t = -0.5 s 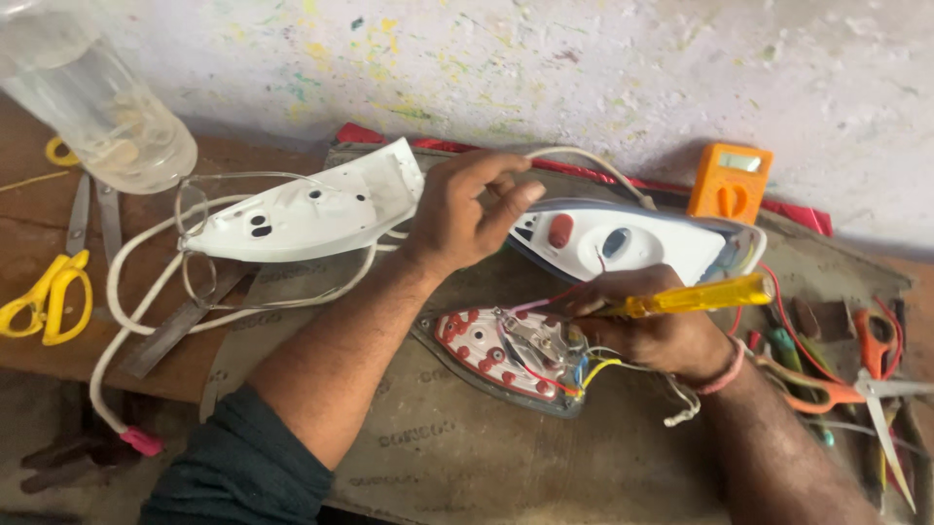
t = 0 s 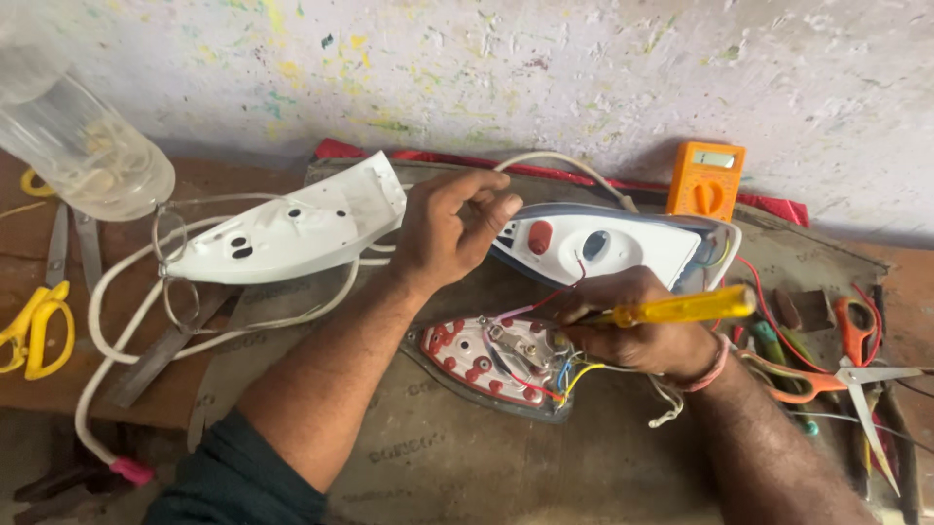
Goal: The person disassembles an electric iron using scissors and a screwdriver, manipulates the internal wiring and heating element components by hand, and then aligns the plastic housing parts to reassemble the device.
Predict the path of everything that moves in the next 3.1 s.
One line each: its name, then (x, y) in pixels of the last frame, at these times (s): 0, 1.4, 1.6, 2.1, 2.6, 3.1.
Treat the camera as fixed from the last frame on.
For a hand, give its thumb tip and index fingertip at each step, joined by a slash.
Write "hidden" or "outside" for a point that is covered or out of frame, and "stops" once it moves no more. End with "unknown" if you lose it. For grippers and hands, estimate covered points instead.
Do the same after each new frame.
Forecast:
yellow-handled screwdriver: (664, 311) (653, 296) (659, 301) (660, 299) (793, 326) outside
left hand: (511, 205)/(501, 184) (503, 214)/(493, 201) (488, 320)/(485, 290) (491, 393)/(505, 296) (491, 392)/(502, 306) (485, 400)/(504, 308)
right hand: (564, 341)/(564, 329) (570, 333)/(563, 319) (567, 335)/(560, 324) (563, 342)/(553, 323) (650, 297)/(647, 291) (562, 449)/(569, 446)

